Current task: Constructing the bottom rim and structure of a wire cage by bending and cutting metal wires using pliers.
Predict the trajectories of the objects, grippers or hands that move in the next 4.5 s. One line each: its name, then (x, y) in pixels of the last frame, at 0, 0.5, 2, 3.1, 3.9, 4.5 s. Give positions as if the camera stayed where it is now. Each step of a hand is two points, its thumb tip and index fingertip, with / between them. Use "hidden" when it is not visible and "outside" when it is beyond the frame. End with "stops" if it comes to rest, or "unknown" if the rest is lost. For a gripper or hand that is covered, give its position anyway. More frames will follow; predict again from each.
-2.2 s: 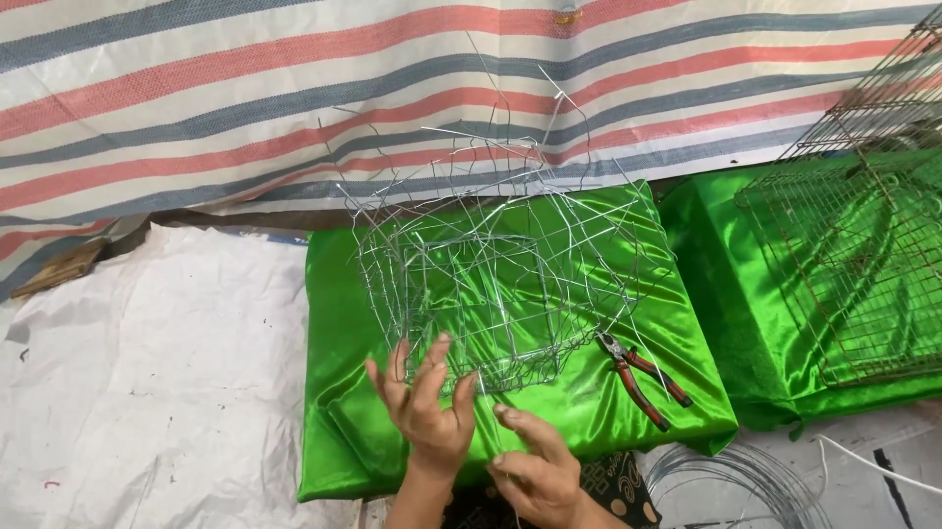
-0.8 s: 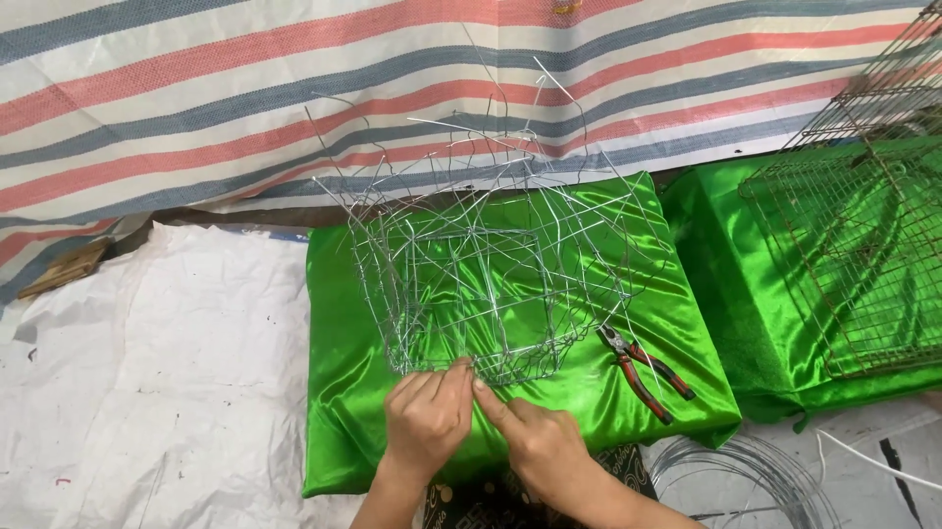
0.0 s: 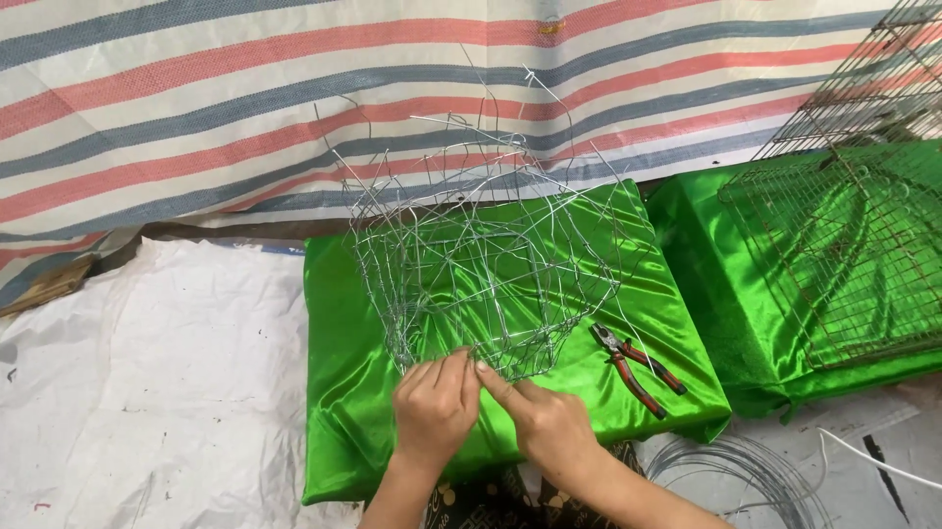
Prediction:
left hand: (472, 362)/(470, 354) (464, 372)/(465, 353) (460, 370)/(467, 366) (440, 375)/(432, 362) (460, 370)/(436, 342) (457, 355)/(450, 350)
right hand: (528, 398)/(483, 369) (489, 404)/(502, 341) (504, 386)/(472, 367) (538, 400)/(470, 361) (490, 361)/(475, 350) (489, 359)/(467, 344)

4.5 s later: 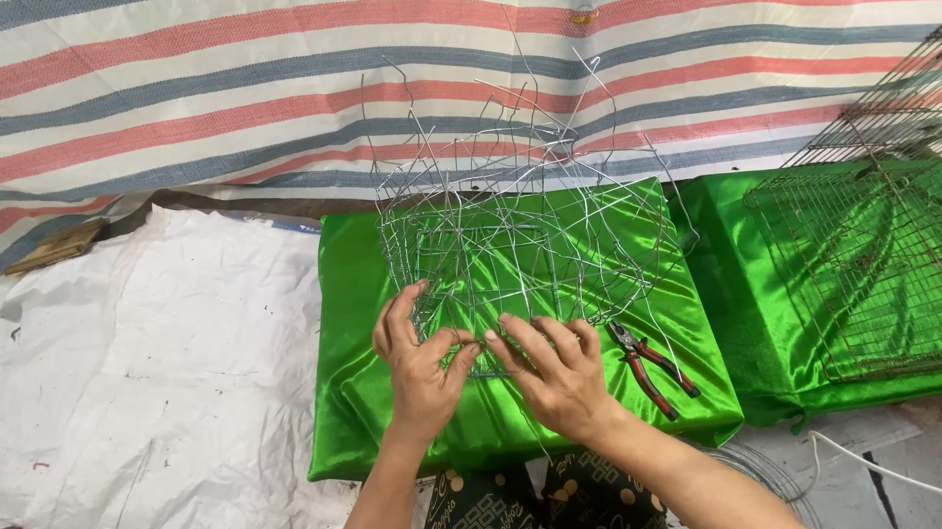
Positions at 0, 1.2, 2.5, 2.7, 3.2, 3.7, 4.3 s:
red-handled pliers: (646, 364) (646, 364) (646, 364) (646, 364) (641, 357) (676, 385) (591, 432)
left hand: (479, 341)/(471, 336) (479, 339)/(480, 354) (473, 347)/(477, 333) (469, 349)/(467, 325) (477, 398)/(463, 382) (533, 412)/(519, 390) (516, 446)/(503, 427)
right hand: (512, 348)/(492, 331) (474, 358)/(481, 339) (542, 406)/(501, 407) (521, 417)/(518, 384) (634, 378)/(651, 364) (679, 387)/(670, 382) (611, 463)/(604, 436)

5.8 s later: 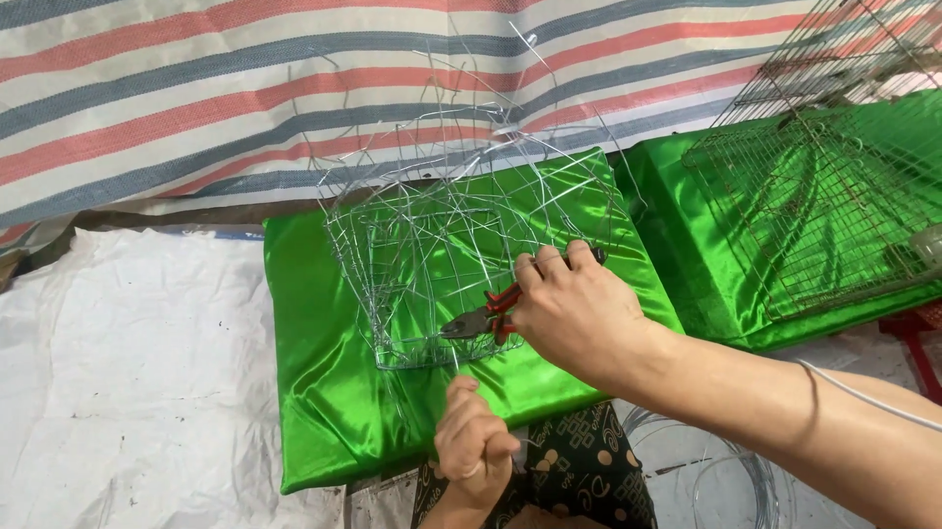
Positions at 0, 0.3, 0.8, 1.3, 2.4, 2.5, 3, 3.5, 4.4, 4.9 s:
red-handled pliers: (508, 312) (504, 324) (512, 379) (500, 384) (505, 363) (502, 362) (494, 360) (498, 364) (486, 389) (494, 400)
left hand: (508, 454)/(499, 447) (425, 389)/(416, 375) (426, 329)/(435, 319) (429, 333)/(435, 323) (433, 336)/(434, 326) (431, 335)/(433, 326) (431, 334)/(432, 325) (420, 335)/(424, 320) (421, 332)/(404, 321) (415, 337)/(407, 310)
right hand: (525, 315)/(540, 300) (528, 327)/(543, 316) (513, 425)/(499, 421) (504, 427)/(486, 424) (520, 373)/(528, 369) (523, 364)/(528, 368) (524, 365)/(522, 373) (504, 381)/(525, 376) (485, 418)/(483, 441) (489, 440)/(483, 409)

